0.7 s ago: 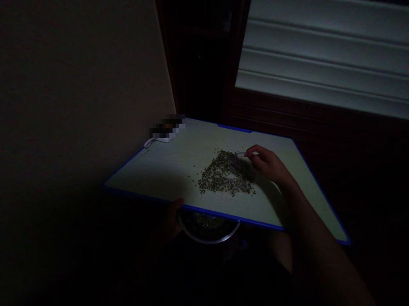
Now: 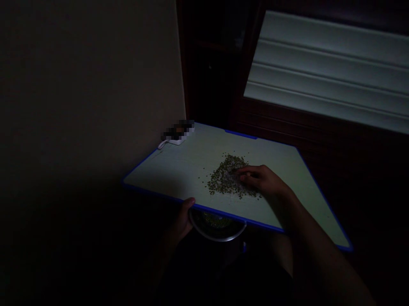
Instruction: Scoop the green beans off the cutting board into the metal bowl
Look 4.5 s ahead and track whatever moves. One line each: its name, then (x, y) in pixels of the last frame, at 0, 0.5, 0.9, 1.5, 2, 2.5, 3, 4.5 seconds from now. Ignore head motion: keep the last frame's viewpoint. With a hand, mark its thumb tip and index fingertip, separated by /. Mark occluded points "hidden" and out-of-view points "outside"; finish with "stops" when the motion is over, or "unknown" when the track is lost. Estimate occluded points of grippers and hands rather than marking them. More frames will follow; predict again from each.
clear plastic protractor: (240, 180) (235, 189) (238, 184) (234, 187) (235, 189) (236, 185) stops
right hand: (242, 179)/(236, 175) (239, 189)/(232, 183) (242, 183)/(235, 178) (239, 187)/(232, 182) (237, 188)/(231, 184) (239, 183)/(233, 179) stops

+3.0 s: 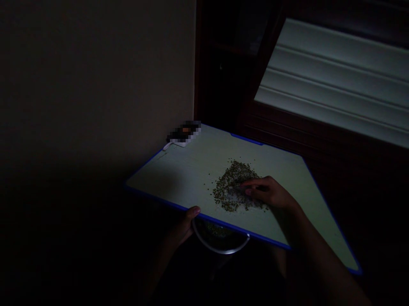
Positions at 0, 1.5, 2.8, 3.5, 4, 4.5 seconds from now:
left hand: (199, 207)/(205, 199) (198, 207)/(202, 198) (198, 205)/(196, 195) (198, 204)/(193, 192) (197, 204)/(198, 193) (198, 204)/(200, 194)
right hand: (248, 194)/(241, 188) (248, 193)/(241, 188) (247, 196)/(240, 191) (253, 196)/(245, 193) (253, 201)/(247, 199) (250, 202)/(245, 200)

